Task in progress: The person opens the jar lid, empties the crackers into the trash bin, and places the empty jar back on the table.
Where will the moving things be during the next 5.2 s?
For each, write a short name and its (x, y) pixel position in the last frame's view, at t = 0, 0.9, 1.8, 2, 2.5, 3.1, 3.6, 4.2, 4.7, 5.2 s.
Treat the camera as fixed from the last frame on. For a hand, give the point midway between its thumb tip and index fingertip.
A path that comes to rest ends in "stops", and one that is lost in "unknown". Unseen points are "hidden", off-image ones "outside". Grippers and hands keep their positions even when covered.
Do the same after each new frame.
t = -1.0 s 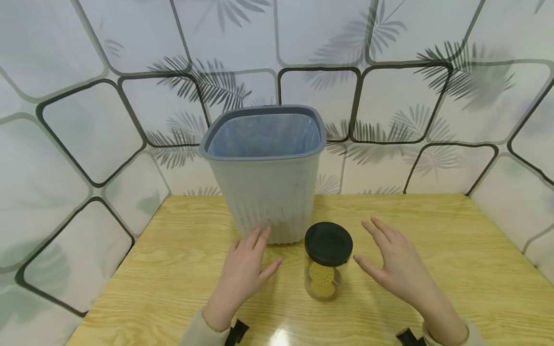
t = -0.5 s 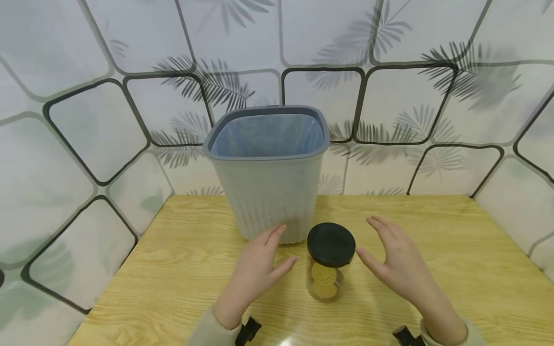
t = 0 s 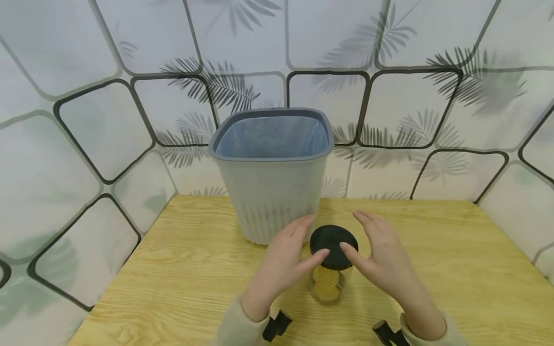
left hand: (321, 234) (331, 245) (328, 248) (328, 249) (329, 249) (329, 254) (328, 256) stops
right hand: (345, 228) (330, 236) (323, 243) (322, 245) (321, 246) (320, 253) stops

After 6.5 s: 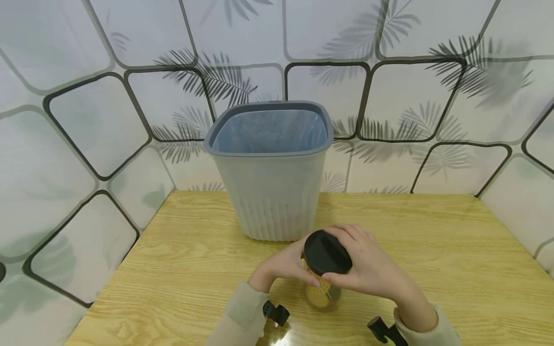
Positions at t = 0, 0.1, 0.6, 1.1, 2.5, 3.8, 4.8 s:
right hand: (321, 253) (321, 253) (325, 252) (329, 252) (338, 255) (322, 245) (324, 245)

